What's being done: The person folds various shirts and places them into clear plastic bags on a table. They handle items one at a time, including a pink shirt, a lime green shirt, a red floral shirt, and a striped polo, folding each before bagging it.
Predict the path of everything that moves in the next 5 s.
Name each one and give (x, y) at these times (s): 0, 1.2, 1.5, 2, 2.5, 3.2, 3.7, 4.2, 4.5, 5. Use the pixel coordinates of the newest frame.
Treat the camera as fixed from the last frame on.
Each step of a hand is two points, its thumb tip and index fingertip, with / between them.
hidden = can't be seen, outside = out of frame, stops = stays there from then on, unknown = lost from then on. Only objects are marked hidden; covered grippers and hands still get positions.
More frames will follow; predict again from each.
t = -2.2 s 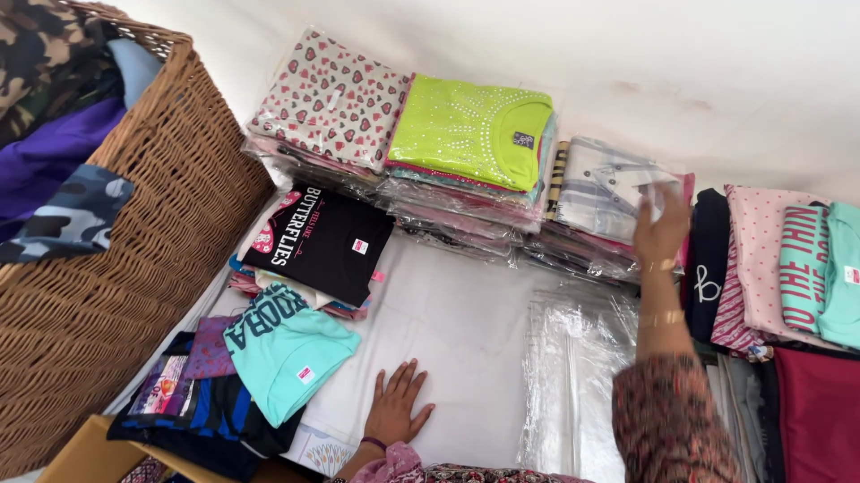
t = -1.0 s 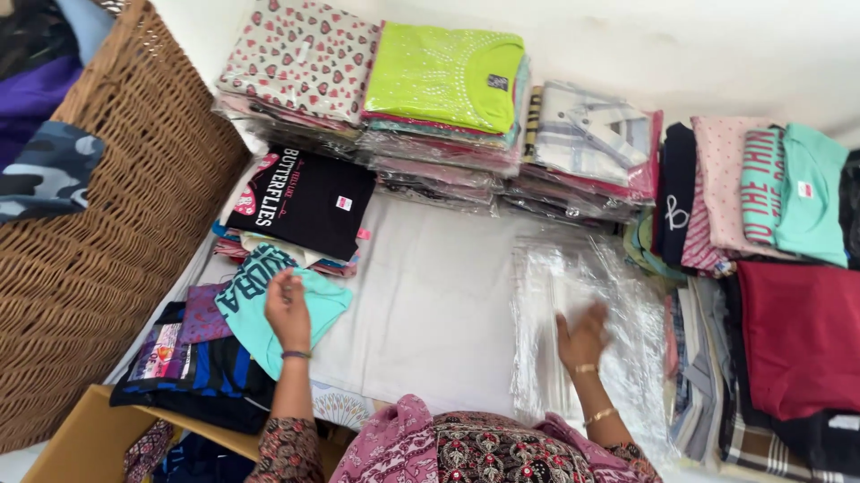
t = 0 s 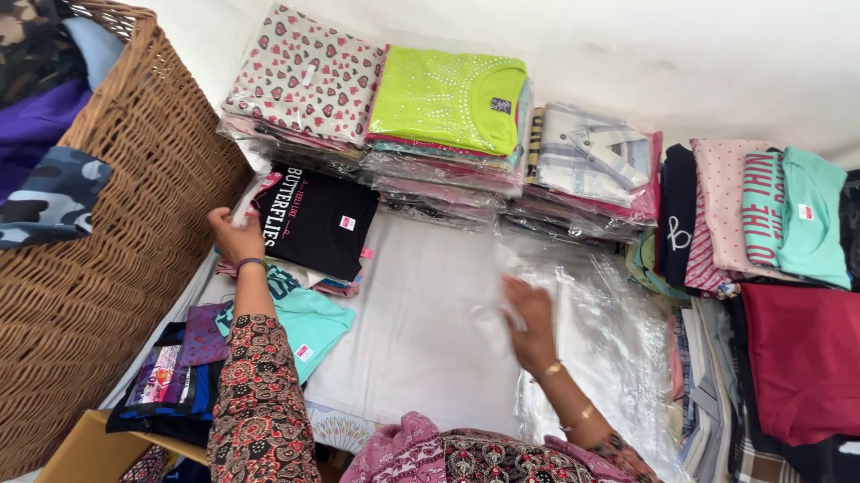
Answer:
folded T-shirt bundle (black Butterflies and grey Selfie): (312, 220) (316, 213) (315, 217) (372, 223) (449, 319) (449, 307) (538, 313) (569, 354) (581, 363) (601, 369)
clear plastic bag: (517, 295) (397, 341) (397, 341) (397, 341) (397, 341) (397, 341) (430, 346) (454, 376) (483, 338) (519, 389)
left hand: (246, 214)/(233, 216) (266, 211)/(239, 183) (270, 229)/(245, 225) (374, 224)/(366, 218) (402, 332)/(389, 299) (472, 388)/(465, 362) (405, 306)/(404, 282) (417, 322)/(413, 313) (436, 269)/(433, 266) (443, 395)/(450, 378)
right hand: (500, 311)/(504, 282) (471, 340)/(467, 325) (486, 345)/(483, 332) (421, 326)/(453, 258) (474, 317)/(481, 287) (445, 340)/(464, 347) (531, 347)/(541, 342) (565, 393)/(573, 384) (582, 402)/(588, 395) (606, 412)/(611, 404)

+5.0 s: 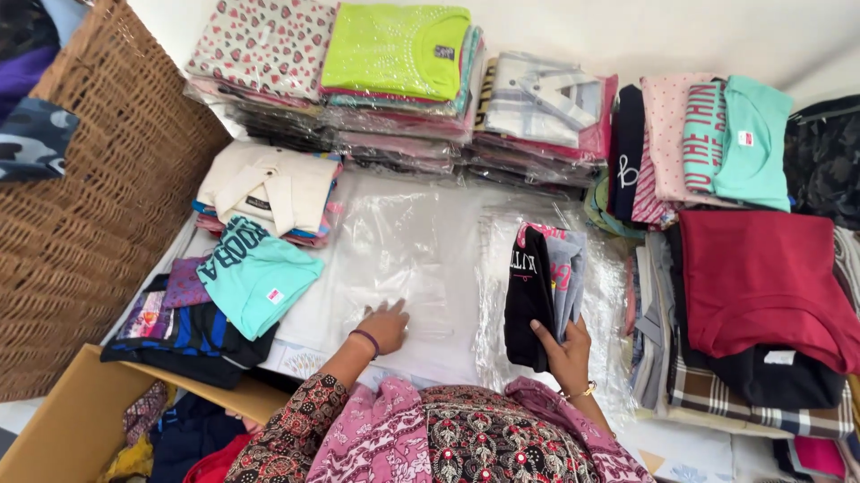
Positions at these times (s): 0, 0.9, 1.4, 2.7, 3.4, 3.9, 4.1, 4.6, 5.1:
folded T-shirt bundle (black Butterflies and grey Selfie): (543, 293) (450, 354) (459, 324) (426, 269) (428, 272) (431, 267) (431, 272) (418, 234) (415, 230)
clear plastic bag: (396, 262) (400, 254) (376, 235) (342, 238) (338, 211) (329, 192) (349, 205) (362, 203) (381, 209)
left hand: (397, 326)/(405, 312) (406, 292)/(409, 285) (436, 278)/(434, 279) (413, 321)/(425, 289) (419, 319)/(433, 299) (412, 326)/(425, 299) (411, 324)/(422, 300) (401, 324)/(418, 297) (373, 318)/(382, 282)
right hand: (536, 322)/(544, 317) (494, 394)/(491, 371) (490, 364)/(490, 341) (446, 319)/(437, 296) (399, 298)/(399, 271) (440, 308)/(444, 274) (435, 313)/(447, 281) (413, 280)/(399, 250) (421, 289)/(420, 257)

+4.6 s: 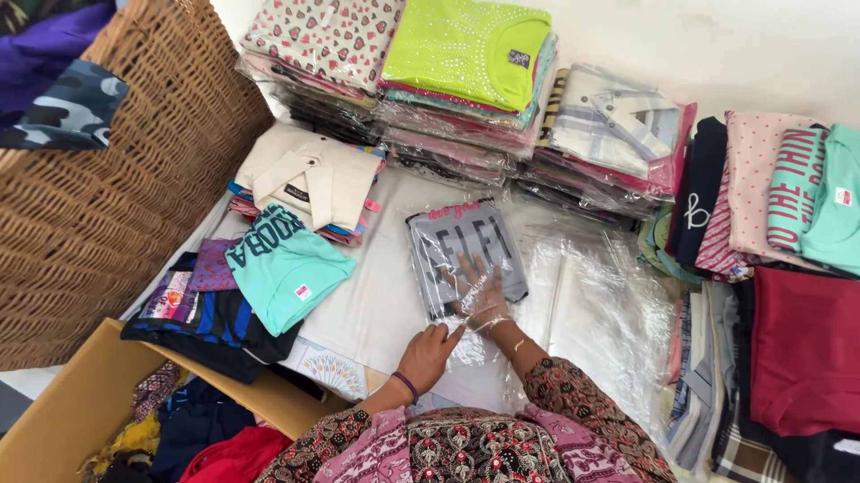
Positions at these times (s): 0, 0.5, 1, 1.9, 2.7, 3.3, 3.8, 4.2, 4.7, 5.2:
folded T-shirt bundle (black Butterflies and grey Selfie): (466, 256) (463, 251) (474, 251) (484, 398) (470, 412) (454, 295) (453, 295) (448, 301) (452, 308) (491, 301)
clear plastic bag: (466, 268) (464, 270) (471, 265) (485, 387) (471, 406) (454, 295) (453, 295) (448, 301) (452, 308) (491, 301)
left hand: (440, 350)/(461, 325) (410, 337)/(424, 302) (457, 299)/(468, 276) (405, 400)/(435, 386) (392, 409)/(413, 398) (416, 282)/(396, 252) (452, 278)/(448, 248) (448, 277)/(438, 245) (423, 258)/(420, 250) (408, 270)/(403, 261)
right hand: (455, 304)/(445, 270) (462, 313)/(464, 280) (581, 328)/(580, 306) (563, 417)/(539, 390) (545, 454)/(523, 412) (500, 273)/(516, 260) (455, 273)/(464, 246) (463, 267)/(479, 242) (504, 286)/(512, 263) (527, 278)/(531, 288)

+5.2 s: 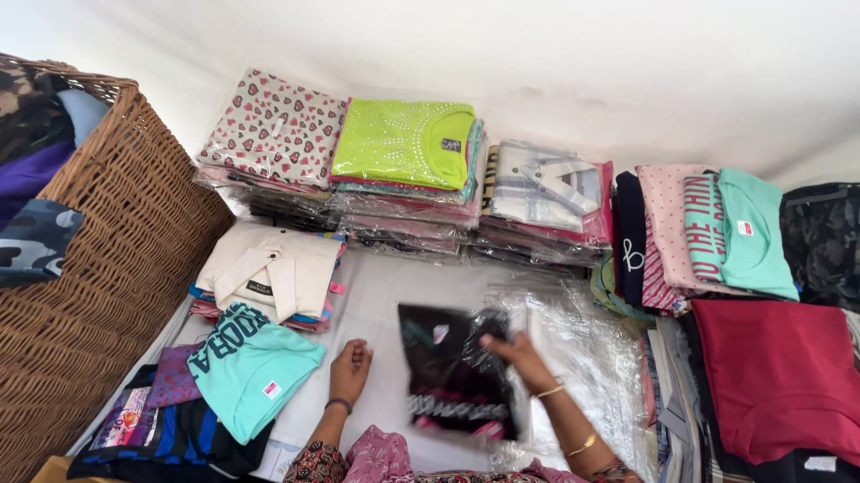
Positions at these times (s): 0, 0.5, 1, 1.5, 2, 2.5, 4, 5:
folded T-shirt bundle (black Butterflies and grey Selfie): (457, 370) (559, 164) (551, 175) (541, 180) stops
clear plastic bag: (457, 370) (559, 164) (552, 177) (541, 182) stops
clear plastic bag: hidden hidden hidden (536, 378) (534, 377) (443, 376) (355, 399) (367, 313)
cream collared shirt: (269, 271) (269, 271) (269, 271) (269, 271) (269, 271) (269, 271) (269, 271) (252, 260)
left hand: (371, 351)/(365, 343) (381, 367)/(375, 361) (382, 367)/(374, 360) (378, 371)/(371, 356) (440, 379)/(448, 355) (413, 393)/(437, 369) (338, 443)/(283, 428) (289, 265)/(284, 262)
right hand: (486, 342)/(492, 351) (592, 200)/(576, 202) (589, 202)/(579, 205) (559, 378)/(564, 372) (519, 356)/(513, 332) (498, 334)/(501, 333) (423, 413)/(419, 376) (470, 401)/(465, 384)

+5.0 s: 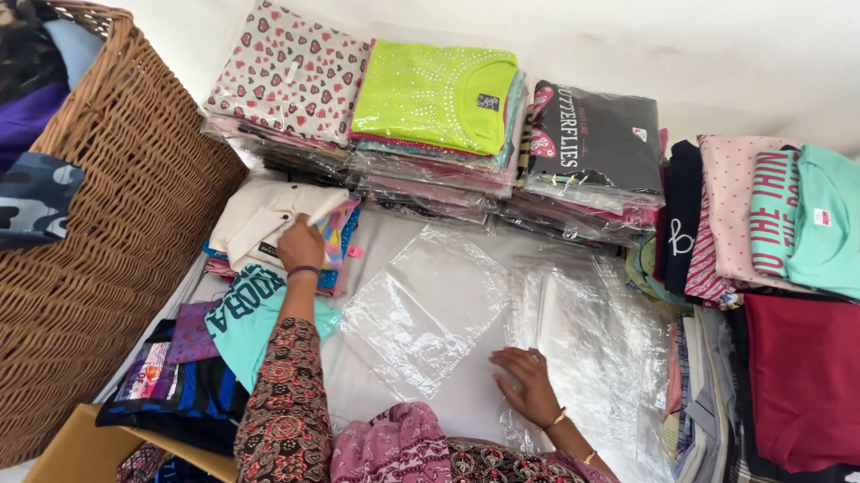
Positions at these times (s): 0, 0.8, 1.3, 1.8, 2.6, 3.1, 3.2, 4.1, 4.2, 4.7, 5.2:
clear plastic bag: (425, 309) (425, 309) (425, 309) (425, 309) (389, 371) (385, 406) (380, 420) (398, 426) (406, 409) (430, 428) (419, 479)
cream collared shirt: (275, 219) (334, 255) (425, 329) (434, 297) (471, 328) (510, 334) (515, 333) (534, 343) (501, 363) (482, 398) (506, 410)
left hand: (313, 226)/(308, 222) (296, 255)/(302, 242) (322, 309)/(377, 308) (434, 350)/(421, 321) (360, 351)/(366, 343) (390, 380)/(384, 368) (394, 379)/(390, 368) (435, 356)/(444, 334) (441, 366)/(446, 339) (440, 356)/(450, 342) (434, 369)/(442, 357)
right hand: (495, 377)/(491, 360) (472, 358)/(483, 311) (456, 347)/(455, 326) (448, 336)/(454, 315) (472, 353)/(473, 348) (507, 367)/(508, 362) (511, 367)/(511, 362) (539, 401)/(539, 388) (525, 419)/(523, 409) (508, 438)/(512, 427) (521, 433)/(517, 424)

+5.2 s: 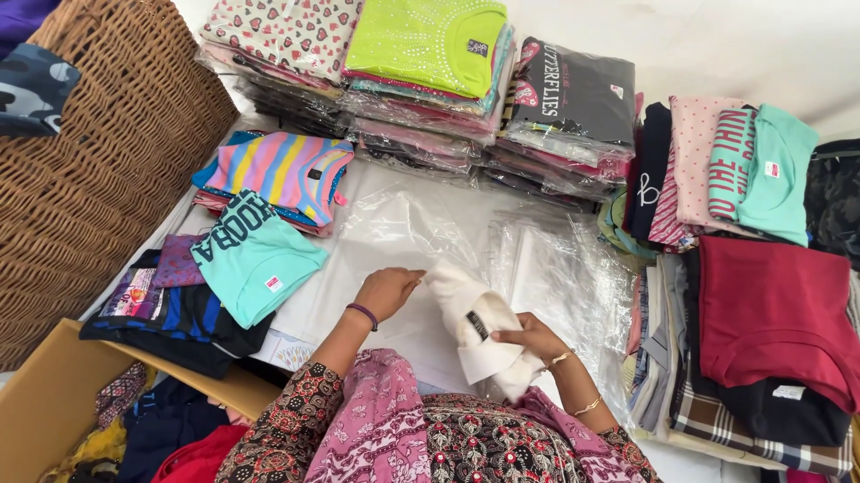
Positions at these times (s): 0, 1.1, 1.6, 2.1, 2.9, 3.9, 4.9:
clear plastic bag: (407, 248) (403, 246) (408, 243) (407, 236) (435, 254) (411, 273) (400, 273)
cream collared shirt: (481, 329) (433, 263) (427, 259) (416, 246) (434, 250) (412, 281) (402, 290)
left hand: (416, 281)/(424, 272) (437, 302)/(444, 282) (431, 308)/(437, 286) (437, 317)/(430, 283) (369, 251)/(361, 236) (394, 283)/(386, 265) (388, 267)/(355, 241)
right hand: (493, 342)/(490, 337) (445, 307)/(449, 301) (439, 336)/(430, 306) (424, 312)/(431, 273) (503, 239)/(510, 212) (462, 291)/(485, 247) (424, 254)/(453, 226)

